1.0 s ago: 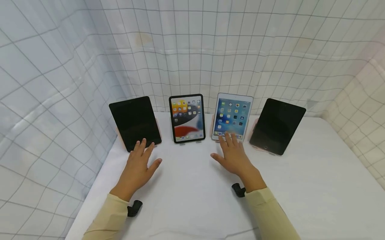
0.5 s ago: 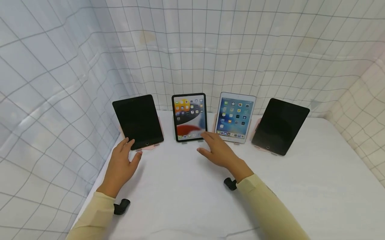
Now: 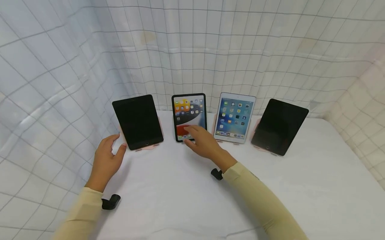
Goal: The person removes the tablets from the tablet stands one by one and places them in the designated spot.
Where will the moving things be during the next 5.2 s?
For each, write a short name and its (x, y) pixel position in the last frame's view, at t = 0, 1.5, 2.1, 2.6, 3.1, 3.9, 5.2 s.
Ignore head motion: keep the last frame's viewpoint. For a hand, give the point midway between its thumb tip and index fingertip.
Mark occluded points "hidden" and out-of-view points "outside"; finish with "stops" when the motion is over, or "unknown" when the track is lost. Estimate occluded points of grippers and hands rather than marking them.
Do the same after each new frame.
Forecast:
black tablet with dark screen: (138, 122) (138, 122) (138, 122) (139, 124) (138, 127) (143, 140) (141, 165)
left hand: (117, 139) (111, 116) (110, 116) (111, 118) (110, 118) (116, 127) (117, 148)
right hand: (178, 135) (151, 111) (149, 108) (151, 109) (152, 113) (158, 125) (157, 148)

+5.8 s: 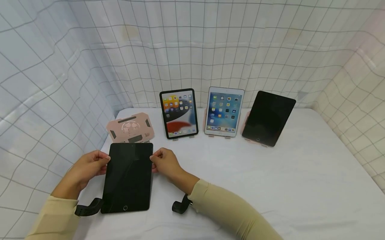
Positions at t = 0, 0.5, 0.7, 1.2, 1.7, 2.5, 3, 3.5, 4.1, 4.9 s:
black tablet with dark screen: (128, 177) (128, 183) (129, 184) (130, 184) (129, 186) (129, 188) stops
left hand: (105, 160) (105, 164) (106, 165) (107, 166) (108, 167) (109, 169) (108, 170) (108, 167) (134, 141) (153, 116)
right hand: (145, 157) (145, 162) (145, 164) (145, 165) (146, 167) (146, 168) (146, 168) (146, 167) (166, 142) (189, 109)

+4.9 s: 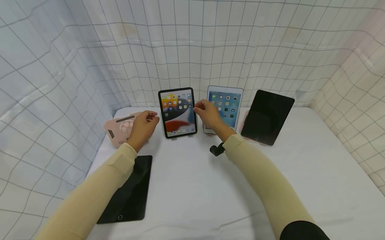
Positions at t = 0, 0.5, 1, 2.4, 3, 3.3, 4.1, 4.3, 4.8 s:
black-framed tablet with colorful screen: (178, 113) (178, 113) (178, 112) (178, 115) (177, 117) (175, 121) (172, 130) (172, 132) (171, 141)
left hand: (152, 116) (152, 105) (153, 103) (154, 107) (152, 109) (149, 112) (143, 121) (142, 122) (141, 130)
right hand: (188, 108) (188, 100) (187, 98) (189, 103) (189, 105) (188, 108) (188, 115) (189, 116) (187, 124)

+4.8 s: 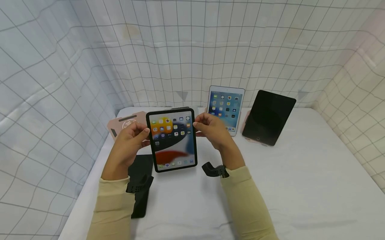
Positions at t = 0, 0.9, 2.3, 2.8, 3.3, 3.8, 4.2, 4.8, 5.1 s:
black-framed tablet with colorful screen: (173, 140) (171, 155) (169, 174) (170, 178) (170, 181) stops
left hand: (143, 129) (142, 140) (145, 158) (146, 162) (146, 164) stops
right hand: (188, 123) (185, 137) (183, 156) (184, 160) (184, 162) stops

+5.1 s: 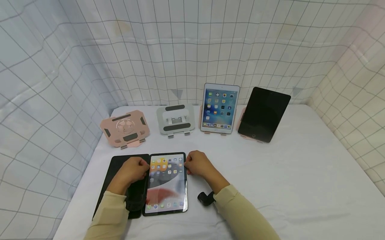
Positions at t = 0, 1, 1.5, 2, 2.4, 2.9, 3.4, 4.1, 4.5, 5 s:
white tablet with blue screen: (220, 109) (220, 109) (220, 109) (220, 109) (220, 109) (220, 110) (221, 111) (220, 117) (218, 123) (215, 133)
left hand: (141, 167) (165, 143) (187, 117) (193, 102) (196, 97) (198, 98) (198, 99) (196, 105) (192, 109) (188, 119)
right hand: (180, 164) (196, 144) (227, 118) (235, 102) (233, 100) (233, 100) (233, 101) (234, 106) (233, 110) (230, 118)

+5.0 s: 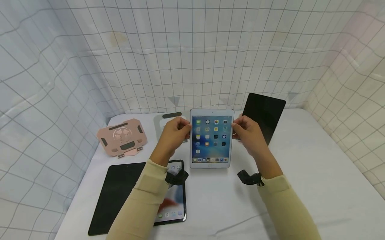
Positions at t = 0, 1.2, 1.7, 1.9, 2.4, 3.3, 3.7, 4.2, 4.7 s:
white tablet with blue screen: (211, 139) (206, 163) (205, 169) (205, 171) (205, 174) (205, 180) (206, 181) stops
left hand: (185, 125) (179, 147) (178, 153) (178, 154) (179, 158) (179, 164) (179, 166) (178, 168) (177, 169)
right hand: (226, 124) (218, 143) (216, 149) (215, 151) (216, 154) (214, 159) (215, 160) (214, 162) (214, 163)

